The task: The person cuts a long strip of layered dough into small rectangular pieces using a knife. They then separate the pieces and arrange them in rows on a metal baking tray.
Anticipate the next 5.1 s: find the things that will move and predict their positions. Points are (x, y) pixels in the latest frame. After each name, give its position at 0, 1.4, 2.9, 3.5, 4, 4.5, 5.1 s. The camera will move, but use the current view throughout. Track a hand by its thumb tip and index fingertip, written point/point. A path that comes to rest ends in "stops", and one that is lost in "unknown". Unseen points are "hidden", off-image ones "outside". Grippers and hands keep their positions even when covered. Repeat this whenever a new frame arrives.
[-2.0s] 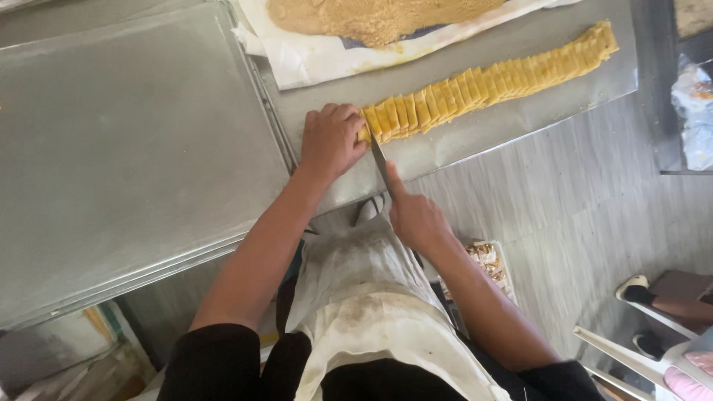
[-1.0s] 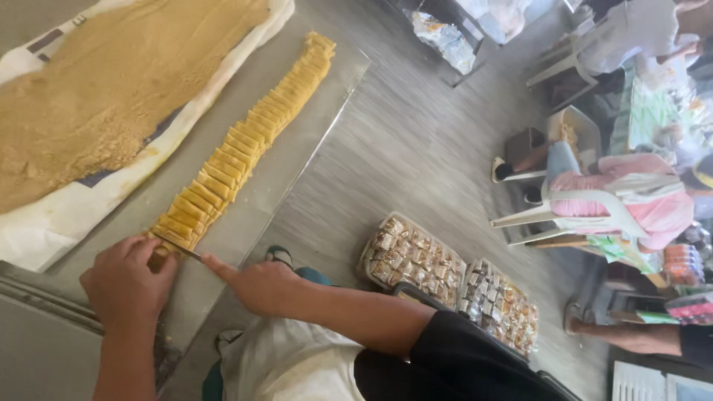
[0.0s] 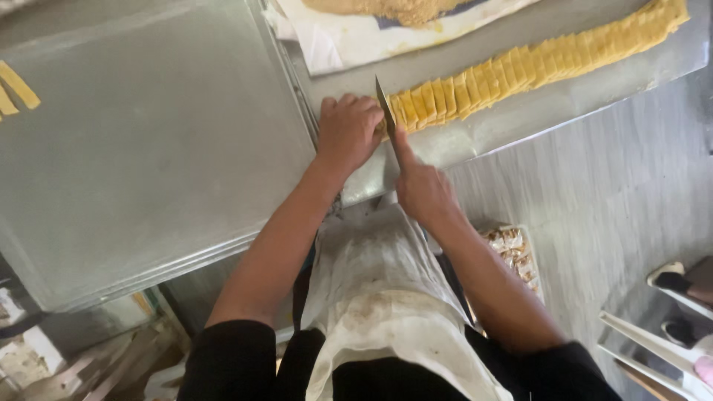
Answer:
white-handled knife: (393, 134) (389, 147) (470, 77) (490, 73) outside outside outside
small dough end piece: (379, 123) hidden outside outside outside stops
left hand: (380, 129)/(380, 119) (371, 121)/(368, 129) outside outside outside (262, 38)/(242, 8) (319, 71)/(304, 44)
right hand: (402, 170)/(404, 117) (397, 190)/(404, 138) (520, 77)/(488, 65) (529, 74)/(499, 65) outside outside outside

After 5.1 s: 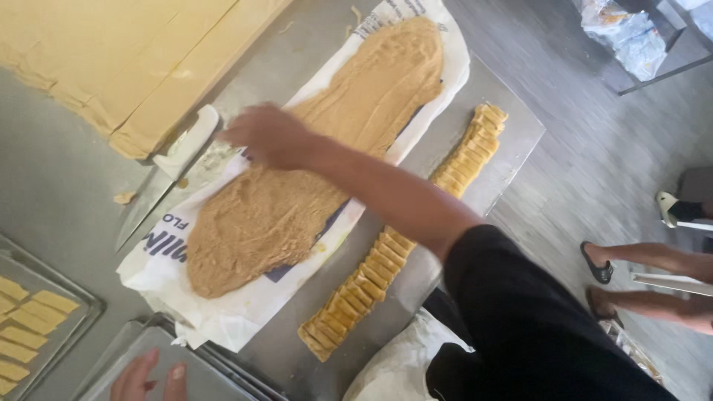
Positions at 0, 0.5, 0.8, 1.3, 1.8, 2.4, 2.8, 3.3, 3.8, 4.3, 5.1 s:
thin dough scrap: (498, 111) (503, 111) (474, 119) (384, 136) (114, 223) (109, 194) stops
bunch of dough slices: hidden (484, 130) (484, 130) (484, 130) (484, 130) (484, 130) (484, 130) (485, 113) (485, 115) (509, 118) (326, 249)
left hand: (177, 366)/(152, 353) (337, 254)/(322, 239) (366, 244)/(351, 227) (304, 335)/(283, 323) outside outside (282, 328)/(266, 313) (492, 141)/(493, 134) (483, 140)/(482, 142) (481, 142)/(479, 143) (336, 244)/(329, 230)
right hand: (257, 153)/(232, 140) (504, 128)/(489, 111) (477, 130)/(467, 125) (390, 132)/(384, 130) (129, 207)/(120, 209) (182, 207)/(163, 196) (492, 118)/(476, 96) (486, 126)/(470, 109) (486, 122)/(468, 110) (511, 131)/(501, 116) (343, 244)/(335, 231)

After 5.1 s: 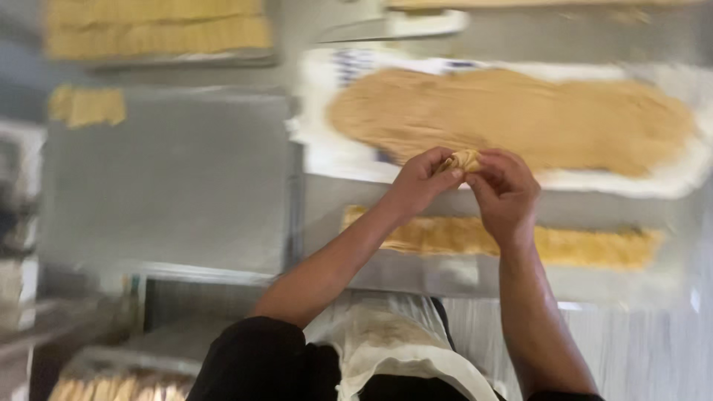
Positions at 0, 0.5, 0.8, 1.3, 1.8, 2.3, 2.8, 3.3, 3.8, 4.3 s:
bunch of dough slices: (463, 162) (168, 170) (146, 168) (152, 171) (197, 180) (195, 178) (180, 178) (193, 170) (209, 182) hidden
rectangular dough slice: hidden (199, 167) (151, 130) (154, 139) stops
left hand: (458, 173)/(461, 163) (163, 185)/(170, 166) (139, 178)/(149, 159) (143, 172)/(160, 160) (185, 176)/(204, 168) (200, 169)/(213, 163) (180, 170)/(191, 166) (181, 159)/(195, 152) (198, 173)/(216, 161) (206, 170)/(221, 161)
right hand: (468, 177)/(478, 161) (198, 161)/(199, 151) (152, 131)/(149, 115) (156, 148)/(154, 128) (176, 163)/(176, 143) (179, 159)/(180, 150) (179, 161)/(172, 152) (207, 138)/(203, 120) (221, 143)/(217, 124) (223, 147)/(219, 130)

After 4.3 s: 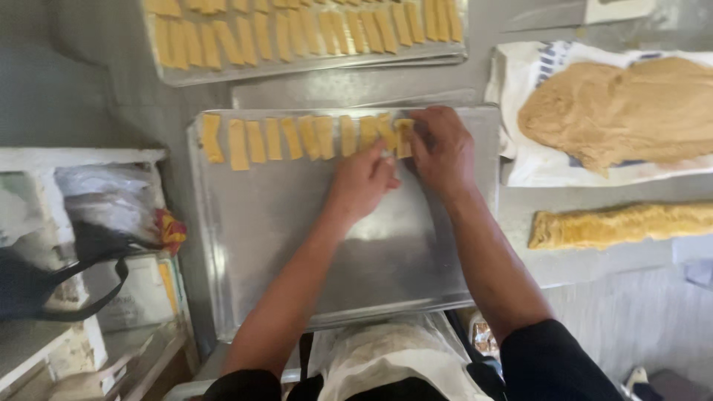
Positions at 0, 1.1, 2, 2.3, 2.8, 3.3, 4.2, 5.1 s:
bunch of dough slices: hidden outside outside outside (602, 196) (476, 186) (529, 173) (516, 165)
left hand: (388, 160)/(386, 144) (700, 223)/(711, 215) outside (708, 189)/(697, 173) (504, 165)/(501, 148) (452, 170)/(444, 146) (485, 165)/(486, 151) (466, 161)/(464, 147)
right hand: (414, 134)/(415, 114) outside outside outside (544, 189)/(555, 184) (478, 152)/(481, 132) (525, 141)/(534, 118) (511, 138)/(517, 114)

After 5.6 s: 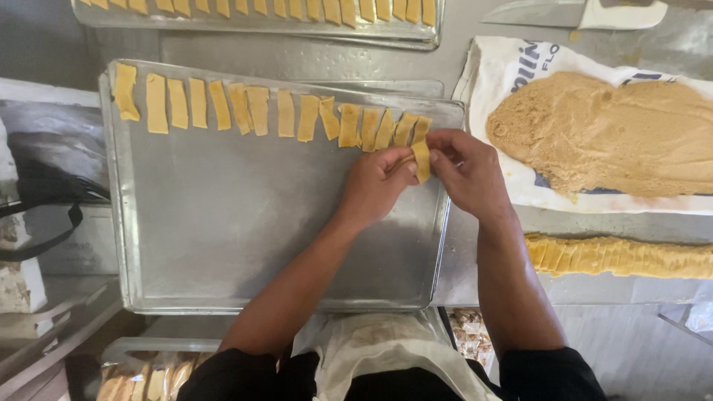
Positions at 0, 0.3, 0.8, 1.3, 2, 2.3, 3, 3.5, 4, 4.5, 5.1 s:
bunch of dough slices: hidden hidden hidden hidden hidden hidden hidden (698, 262) (698, 262) (707, 267) outside
rectangular dough slice: hidden (438, 151) (472, 122) stops
rectangular dough slice: hidden hidden (432, 183) (434, 184) (438, 182) (418, 173) (338, 127) hidden hidden hidden hidden
left hand: (413, 165)/(418, 153) (414, 167)/(415, 150) (386, 170)/(389, 143) (344, 137)/(343, 132) (368, 137)/(375, 115) (350, 139)/(354, 133) (324, 143)/(325, 133) (312, 91)/(307, 79) (413, 143)/(408, 118) (522, 194)/(539, 176) (702, 272)/(696, 270)
right hand: (433, 155)/(432, 140) (441, 153)/(451, 126) (441, 183)/(441, 165) (440, 171)/(442, 157) (516, 74)/(534, 39) (431, 171)/(435, 153) (340, 112)/(343, 107) (601, 201)/(606, 185) outside/(711, 246) (699, 273)/(712, 258) outside

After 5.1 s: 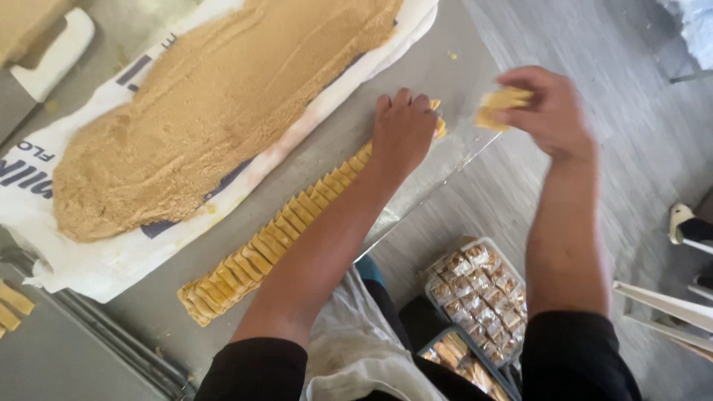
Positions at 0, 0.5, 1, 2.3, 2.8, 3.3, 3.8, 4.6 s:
bunch of dough slices: (501, 108) (311, 162) outside outside outside outside hidden hidden
left hand: (430, 128)/(428, 128) (308, 171)/(321, 162) outside/(9, 393) outside outside outside outside (362, 203)/(368, 194)
right hand: (499, 119)/(499, 83) (318, 177)/(313, 146) (38, 395)/(26, 393) outside outside outside outside (457, 124)/(439, 88)

